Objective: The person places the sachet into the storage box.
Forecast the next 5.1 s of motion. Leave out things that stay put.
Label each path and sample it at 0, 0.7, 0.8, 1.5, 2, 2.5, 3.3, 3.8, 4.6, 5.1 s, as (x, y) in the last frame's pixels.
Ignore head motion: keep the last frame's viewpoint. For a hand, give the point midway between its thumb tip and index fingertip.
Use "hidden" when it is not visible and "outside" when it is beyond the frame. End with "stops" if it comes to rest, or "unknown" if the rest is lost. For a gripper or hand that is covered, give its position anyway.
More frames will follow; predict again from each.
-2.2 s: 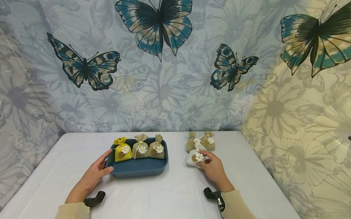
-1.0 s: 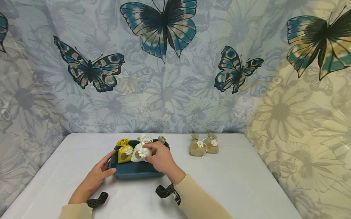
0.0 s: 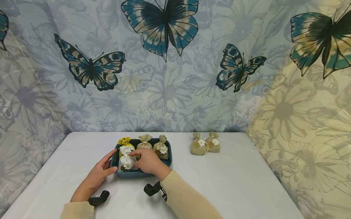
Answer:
burlap sachet with flower: (198, 146) (198, 146) (198, 146) (198, 146) (197, 147) (195, 147) (194, 155) (193, 162) (192, 166) (191, 167)
right hand: (135, 161) (163, 150) (174, 149) (207, 150) (204, 146) (201, 149) (200, 158) (198, 166) stops

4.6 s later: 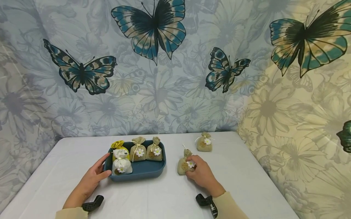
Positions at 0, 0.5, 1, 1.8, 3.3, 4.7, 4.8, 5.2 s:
burlap sachet with flower: (185, 165) (184, 166) (184, 165) (187, 158) (155, 149) (141, 163) (141, 163) (137, 164)
right hand: (191, 168) (190, 167) (191, 167) (197, 161) (162, 149) (146, 157) (146, 159) (143, 163)

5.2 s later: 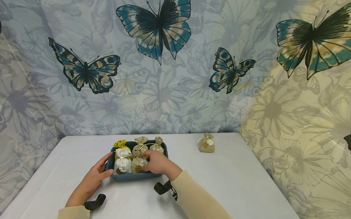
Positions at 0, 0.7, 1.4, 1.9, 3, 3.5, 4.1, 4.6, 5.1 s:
burlap sachet with flower: (207, 145) (207, 145) (207, 145) (206, 144) (205, 145) (204, 149) (201, 157) (192, 165) (186, 160)
right hand: (145, 163) (170, 149) (217, 150) (216, 144) (211, 146) (210, 150) (207, 159) (198, 165) (193, 162)

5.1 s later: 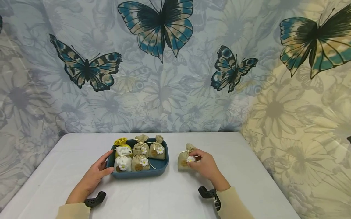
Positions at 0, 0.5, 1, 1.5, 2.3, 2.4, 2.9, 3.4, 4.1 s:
burlap sachet with flower: (186, 159) (174, 150) (155, 151) (156, 153) (156, 160) stops
right hand: (193, 161) (181, 152) (161, 152) (162, 153) (164, 157) (166, 156) (187, 154) (189, 155) (190, 159)

